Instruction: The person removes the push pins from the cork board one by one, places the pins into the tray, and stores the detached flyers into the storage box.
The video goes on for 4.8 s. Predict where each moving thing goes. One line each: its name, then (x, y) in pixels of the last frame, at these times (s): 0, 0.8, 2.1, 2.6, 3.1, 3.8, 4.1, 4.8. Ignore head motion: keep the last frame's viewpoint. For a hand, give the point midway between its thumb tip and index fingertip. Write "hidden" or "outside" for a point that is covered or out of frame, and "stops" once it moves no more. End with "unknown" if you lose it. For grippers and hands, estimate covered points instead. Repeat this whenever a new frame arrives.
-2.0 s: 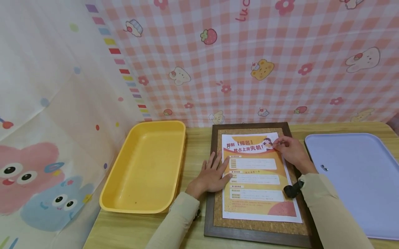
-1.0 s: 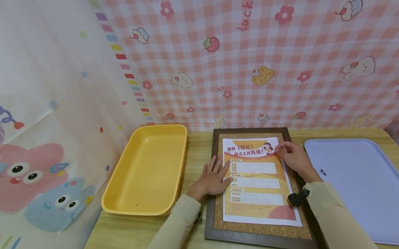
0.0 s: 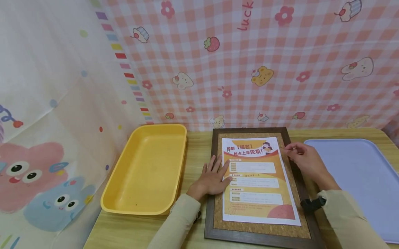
small metal push pin: (284, 150) (308, 155) (334, 170) (332, 172) (329, 174) stops
right hand: (280, 148) (302, 152) (327, 166) (325, 168) (324, 171) stops

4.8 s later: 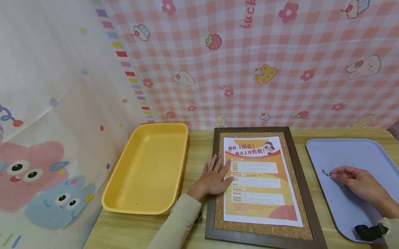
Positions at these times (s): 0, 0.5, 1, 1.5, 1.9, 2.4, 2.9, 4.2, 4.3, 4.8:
right hand: (324, 171) (319, 163) (302, 156) (287, 153) (277, 151) (266, 151) (254, 151) (232, 150) stops

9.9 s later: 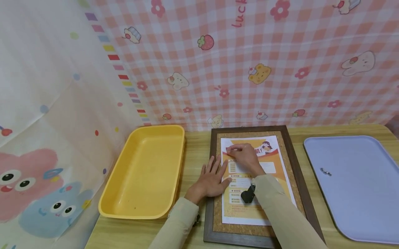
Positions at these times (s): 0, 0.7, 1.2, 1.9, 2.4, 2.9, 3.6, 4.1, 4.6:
small metal push pin: (227, 151) (230, 152) (234, 152) (244, 151) (256, 151) (270, 152) (292, 153) (313, 154) (329, 159)
right hand: (226, 148) (228, 150) (232, 150) (242, 149) (254, 150) (267, 150) (287, 150) (306, 151) (320, 156)

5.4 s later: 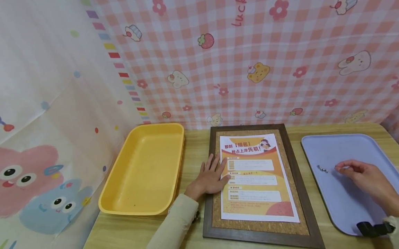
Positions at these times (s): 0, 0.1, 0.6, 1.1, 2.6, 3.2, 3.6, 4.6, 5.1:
right hand: (328, 164) (328, 165) (326, 168) (325, 170) (318, 162) (293, 153) (279, 148) (271, 144) (271, 142)

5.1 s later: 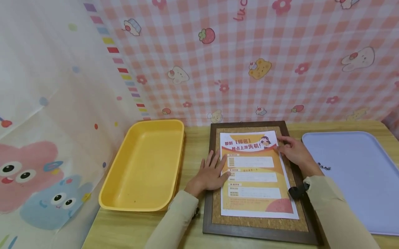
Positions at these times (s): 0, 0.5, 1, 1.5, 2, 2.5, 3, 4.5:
orange and white printed flyer: (254, 175) (254, 175) (254, 175) (254, 174) (254, 175) (254, 175) (255, 169) (233, 154)
right hand: (272, 139) (272, 141) (269, 141) (269, 140) (271, 144) (270, 152) (272, 150) (255, 136)

